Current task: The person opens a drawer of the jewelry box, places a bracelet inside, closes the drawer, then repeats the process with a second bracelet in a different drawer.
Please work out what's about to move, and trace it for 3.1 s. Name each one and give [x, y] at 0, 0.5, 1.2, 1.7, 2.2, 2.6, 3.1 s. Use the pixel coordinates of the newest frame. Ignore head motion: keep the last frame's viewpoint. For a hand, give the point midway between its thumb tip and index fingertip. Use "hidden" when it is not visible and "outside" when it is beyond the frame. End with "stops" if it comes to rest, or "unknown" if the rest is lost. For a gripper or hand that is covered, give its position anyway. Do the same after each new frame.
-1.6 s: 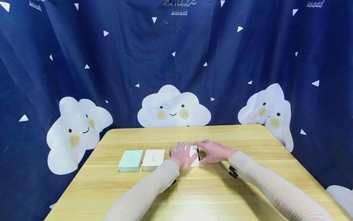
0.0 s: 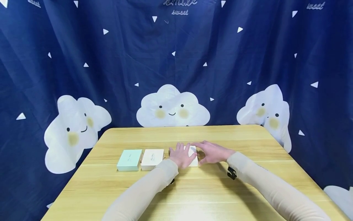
white jewelry box with sliding drawer: [188, 156] [188, 156] [188, 156] [187, 156] [185, 157] [181, 158] [177, 158]
left hand: [192, 149] [192, 149] [191, 151] [187, 156] [184, 157] [180, 157] [177, 158]
right hand: [194, 155] [193, 155] [192, 154] [191, 154] [189, 154] [185, 155] [181, 156]

